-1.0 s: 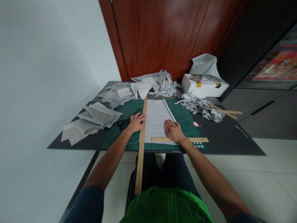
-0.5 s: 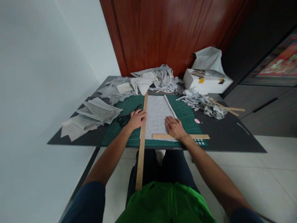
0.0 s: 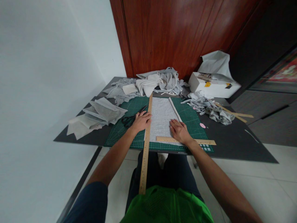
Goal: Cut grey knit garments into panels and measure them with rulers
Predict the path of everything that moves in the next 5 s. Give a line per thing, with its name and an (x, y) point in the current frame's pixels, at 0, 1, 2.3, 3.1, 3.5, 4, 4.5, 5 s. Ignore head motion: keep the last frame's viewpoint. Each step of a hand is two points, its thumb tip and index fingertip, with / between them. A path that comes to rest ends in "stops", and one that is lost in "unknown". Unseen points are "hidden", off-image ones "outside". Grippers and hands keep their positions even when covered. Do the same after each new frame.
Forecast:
right hand: (171, 127)/(168, 122) (171, 121)/(168, 116) stops

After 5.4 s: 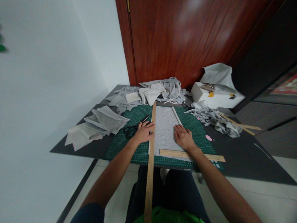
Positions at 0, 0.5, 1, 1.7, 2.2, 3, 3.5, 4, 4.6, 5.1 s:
left hand: (152, 133)/(156, 126) (150, 132)/(156, 127) (153, 123)/(154, 126) (151, 106)/(152, 104) (143, 102)/(143, 101) (152, 128)/(156, 124) (152, 133)/(156, 124) (151, 137)/(156, 124) (150, 141)/(154, 124) (152, 135)/(156, 125)
right hand: (176, 132)/(173, 128) (165, 130)/(162, 127) (153, 130)/(153, 124) stops

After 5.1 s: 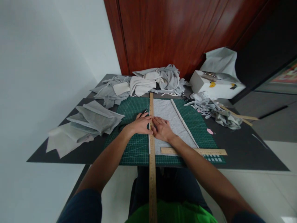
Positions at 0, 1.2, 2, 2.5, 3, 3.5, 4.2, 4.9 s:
pink tailor's chalk: (210, 131) hidden (160, 121) (152, 121) (153, 122) (151, 122) (148, 117) (148, 106)
left hand: (151, 132)/(154, 121) (150, 127)/(152, 122) (156, 129)/(154, 123) (154, 126)/(154, 120) (153, 123)/(151, 124) (151, 123)/(150, 125) (148, 117)/(147, 119) (147, 106)/(146, 104)
right hand: (152, 127)/(152, 119) (205, 131)/(206, 125) (158, 121)/(159, 116) (151, 121)/(153, 116) (154, 116)/(153, 116) (151, 115)/(148, 114) (149, 117)/(148, 115) (149, 121)/(147, 114)

